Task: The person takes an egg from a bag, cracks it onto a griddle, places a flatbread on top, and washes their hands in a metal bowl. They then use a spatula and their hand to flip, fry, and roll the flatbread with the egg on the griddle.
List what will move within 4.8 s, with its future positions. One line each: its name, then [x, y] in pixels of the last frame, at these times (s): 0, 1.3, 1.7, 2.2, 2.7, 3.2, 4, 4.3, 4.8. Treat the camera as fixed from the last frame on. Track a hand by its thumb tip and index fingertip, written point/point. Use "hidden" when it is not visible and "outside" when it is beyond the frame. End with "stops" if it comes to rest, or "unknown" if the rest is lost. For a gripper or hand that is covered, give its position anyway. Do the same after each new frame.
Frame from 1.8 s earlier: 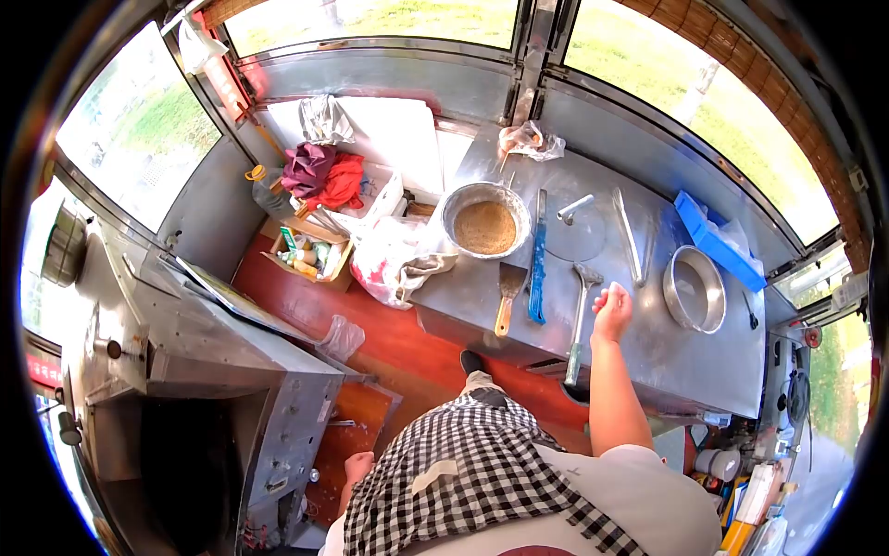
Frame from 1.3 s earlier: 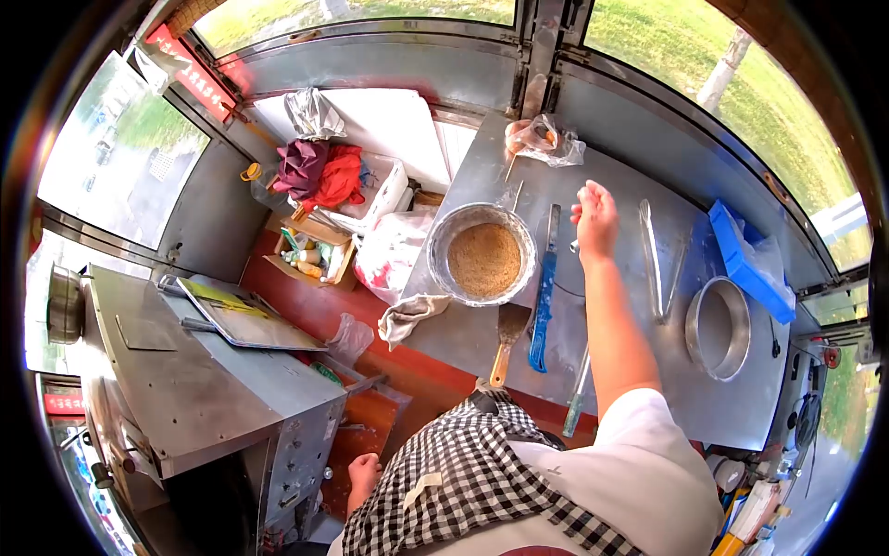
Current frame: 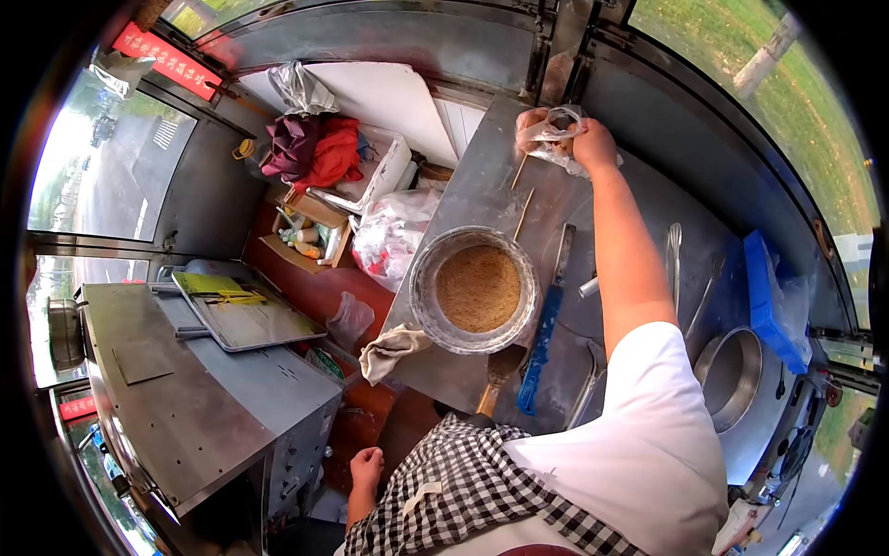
right hand: [577, 131]/[575, 126] [563, 144]/[560, 136] [558, 143]/[559, 137] [569, 134]/[570, 132] [564, 138]/[562, 132] [568, 132]/[568, 129] [561, 133]/[562, 132] [567, 125]/[568, 127] [569, 119]/[568, 117]

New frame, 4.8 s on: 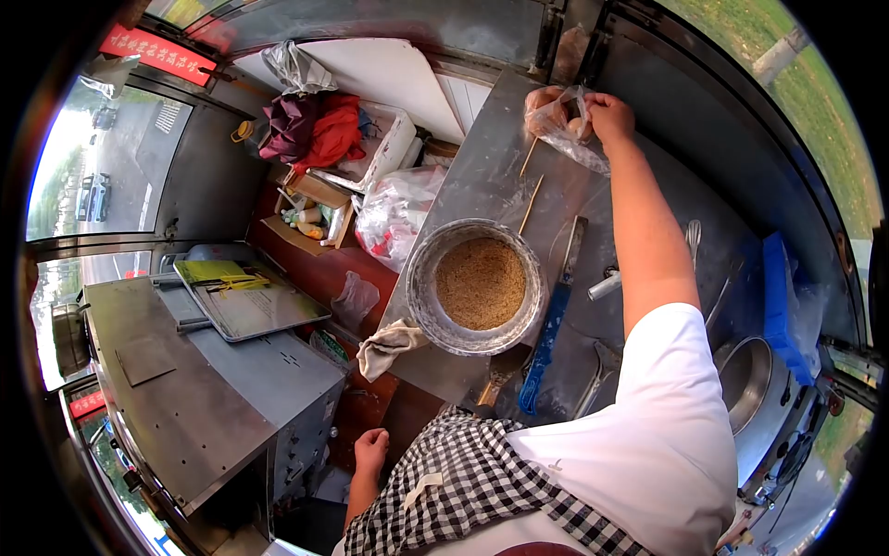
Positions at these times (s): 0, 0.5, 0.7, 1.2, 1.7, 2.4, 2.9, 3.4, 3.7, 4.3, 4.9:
brown egg: hidden hidden hidden hidden hidden hidden hidden [593, 126] [618, 122] [607, 142] [300, 431]
left hand: [386, 433]/[387, 432] [385, 433]/[386, 432] [386, 434]/[386, 432] [386, 433]/[386, 432] [385, 433]/[385, 432] [384, 433]/[383, 430] [382, 436]/[381, 435] [387, 442]/[386, 440] [390, 441]/[391, 440] [388, 464]/[389, 464] [387, 491]/[390, 490]
right hand: [586, 101]/[585, 99] [589, 107]/[588, 106] [584, 121]/[585, 114] [584, 121]/[585, 114] [586, 117]/[587, 114] [588, 111]/[587, 107] [572, 134]/[574, 120] [585, 117]/[594, 119] [635, 117]/[621, 117] [627, 139]/[597, 132] [292, 431]/[287, 422]

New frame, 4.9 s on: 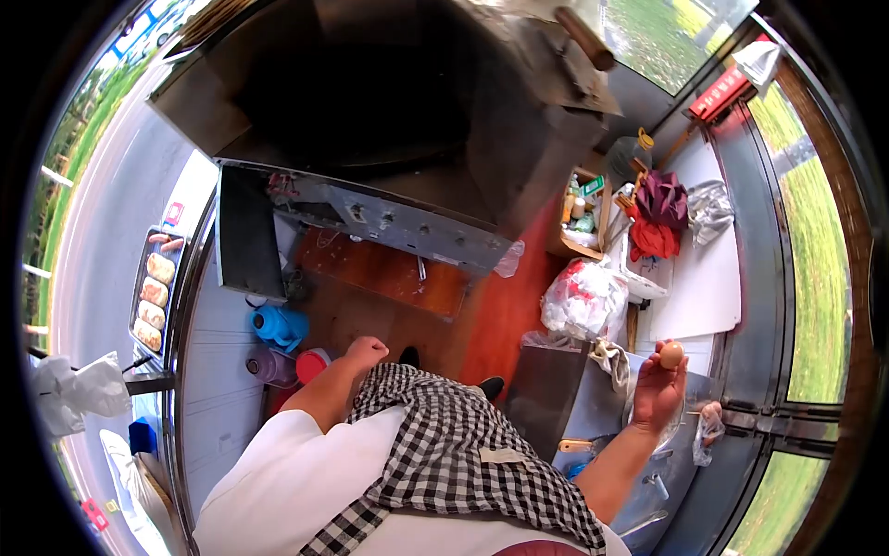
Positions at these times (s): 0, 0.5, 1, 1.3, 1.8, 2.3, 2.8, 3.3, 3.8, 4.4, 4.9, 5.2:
brown egg: [671, 356] [484, 247] [423, 178] [399, 148] [362, 130] [359, 112] [329, 91] [335, 86] [337, 87] [327, 84] [330, 80] [331, 73]
left hand: [388, 352]/[384, 353] [319, 368]/[321, 371] [329, 352]/[330, 357] [316, 340]/[315, 342] [294, 314]/[294, 318] [291, 320]/[294, 320] [292, 327]/[293, 329] [291, 332]/[292, 336] stops
right hand: [687, 359]/[674, 342] [500, 234]/[480, 231] [426, 168]/[421, 173] [392, 140]/[404, 143] [356, 132]/[371, 115] [351, 106]/[368, 107] [335, 79]/[337, 88] [331, 98]/[341, 92] [334, 99]/[345, 91] [322, 93]/[339, 86] [322, 85]/[347, 85] [324, 78]/[349, 80]

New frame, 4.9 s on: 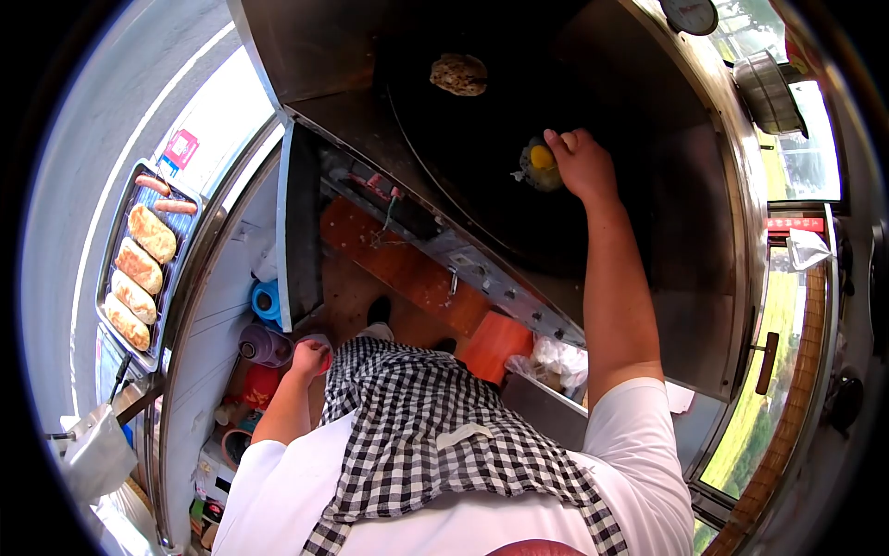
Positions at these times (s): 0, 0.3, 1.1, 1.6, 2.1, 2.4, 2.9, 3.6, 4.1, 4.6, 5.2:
brown egg: [568, 142] [580, 140] [589, 143] [594, 153] [593, 161] [598, 163] [599, 173] [279, 440] [220, 543] hidden hidden
left hand: [328, 348]/[325, 351] [327, 348]/[324, 350] [329, 348]/[326, 351] [328, 348]/[326, 351] [327, 350]/[324, 353] [327, 352]/[324, 355] [333, 382]/[332, 383] [346, 451]/[347, 452] [327, 506]/[333, 504] [340, 499]/[345, 498] [408, 387]/[407, 389]
right hand: [550, 133]/[566, 148] [561, 130]/[578, 149] [568, 133]/[585, 151] [574, 143]/[590, 160] [573, 152]/[589, 169] [581, 154]/[595, 172] [617, 143]/[597, 148] [275, 387]/[270, 384] [197, 529]/[202, 508] [187, 533]/[205, 542] [674, 220]/[645, 246]

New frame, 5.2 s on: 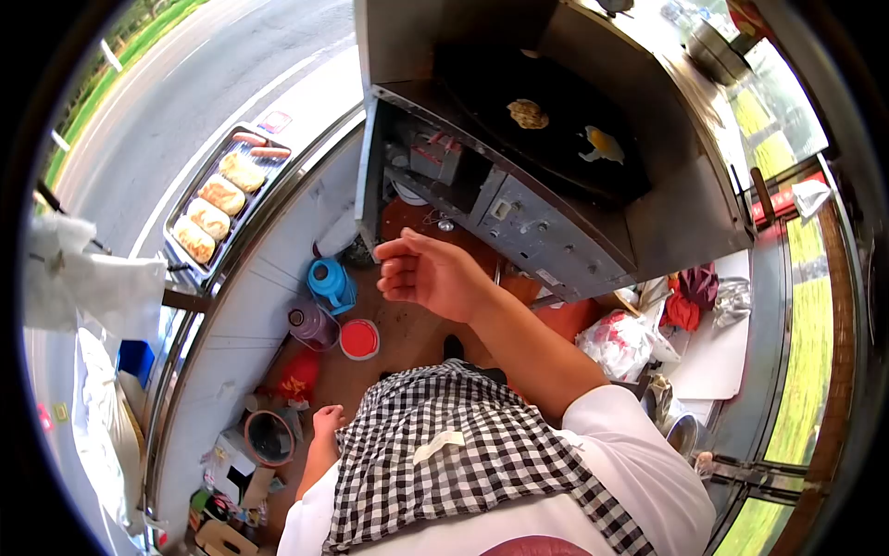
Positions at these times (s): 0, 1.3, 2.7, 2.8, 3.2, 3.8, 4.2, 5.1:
small round flatbread: [526, 114] [526, 114] [526, 114] [526, 114] [526, 114] [549, 150] [545, 151] [557, 162]
left hand: [345, 404]/[346, 407] [353, 389]/[351, 393] [475, 322]/[470, 321] [471, 320]/[466, 322] [506, 220]/[501, 217] [586, 122]/[582, 116] [584, 126]/[581, 118] [586, 127]/[585, 126]
right hand: [441, 223]/[409, 246] [621, 213]/[605, 213] [664, 286]/[656, 284] [663, 283]/[656, 281] [657, 275]/[649, 270] [655, 312]/[646, 305] [653, 324]/[646, 316] [651, 319]/[643, 313]

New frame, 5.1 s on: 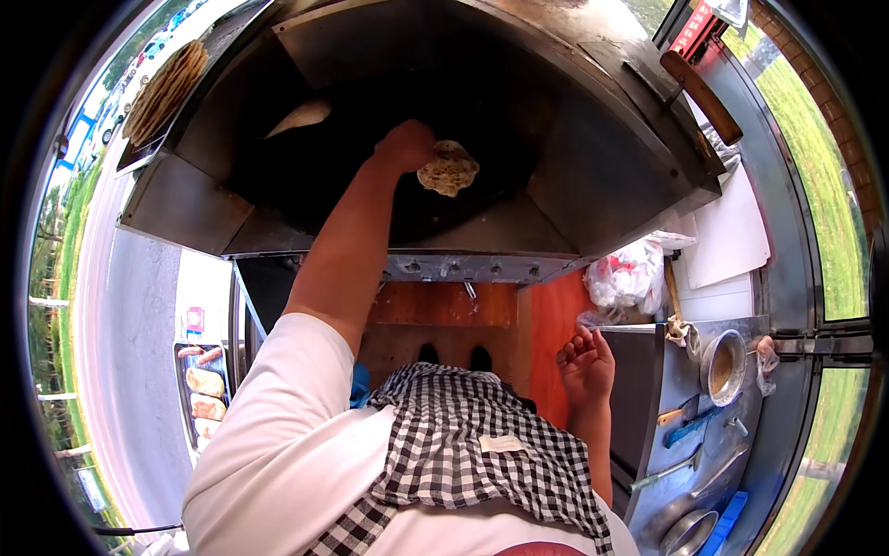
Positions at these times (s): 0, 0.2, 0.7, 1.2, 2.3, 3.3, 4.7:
small round flatbread: [447, 168] [431, 134] [433, 160] [442, 156] [468, 139] stops
left hand: [425, 150]/[428, 144] [412, 137]/[416, 126] [411, 182]/[422, 162] [428, 176]/[440, 155] [339, 233]/[333, 211] [465, 314]/[469, 294] [582, 430]/[594, 418]
right hand: [599, 332]/[585, 331] [602, 336]/[589, 336] [591, 328]/[577, 330] [591, 335]/[578, 336] [581, 310]/[569, 312] [665, 358]/[654, 355] [698, 500]/[693, 495]

